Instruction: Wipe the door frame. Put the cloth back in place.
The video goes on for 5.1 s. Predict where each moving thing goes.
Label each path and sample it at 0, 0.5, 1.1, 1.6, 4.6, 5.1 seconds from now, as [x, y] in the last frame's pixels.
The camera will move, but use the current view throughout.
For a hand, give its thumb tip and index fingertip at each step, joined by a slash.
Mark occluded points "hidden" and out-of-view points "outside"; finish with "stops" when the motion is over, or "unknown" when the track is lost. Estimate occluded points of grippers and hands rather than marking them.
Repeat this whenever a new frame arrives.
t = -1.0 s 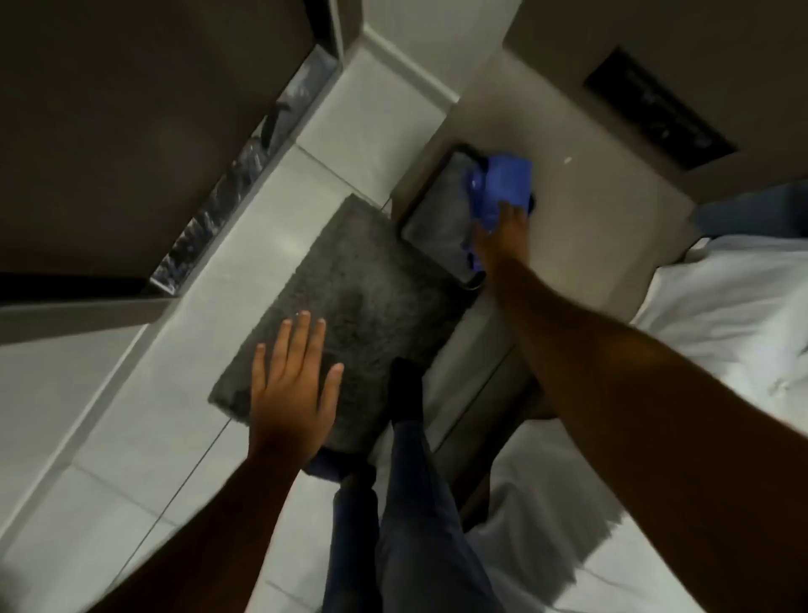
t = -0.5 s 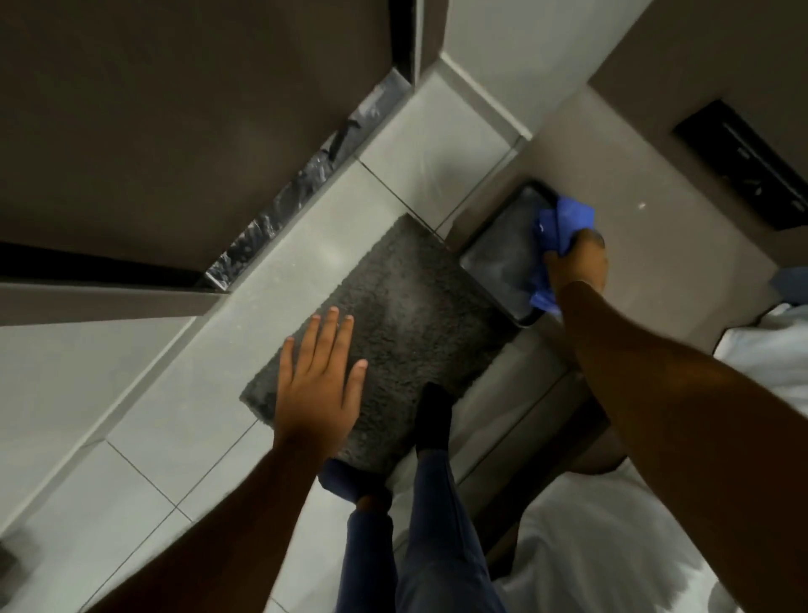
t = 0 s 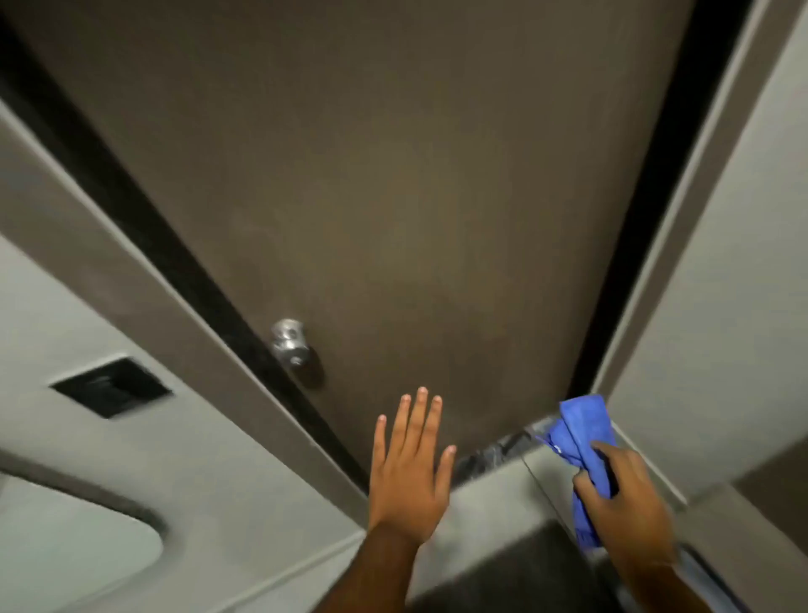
blue cloth: [585, 455] [235, 223] [124, 308] [17, 235] [145, 375] [565, 568]
left hand: [445, 444]/[429, 396] outside outside outside outside unknown
right hand: [579, 481]/[587, 451] [242, 288]/[210, 224] [124, 346]/[87, 312] [30, 267]/outside [162, 384]/[115, 373] [585, 602]/[582, 556]

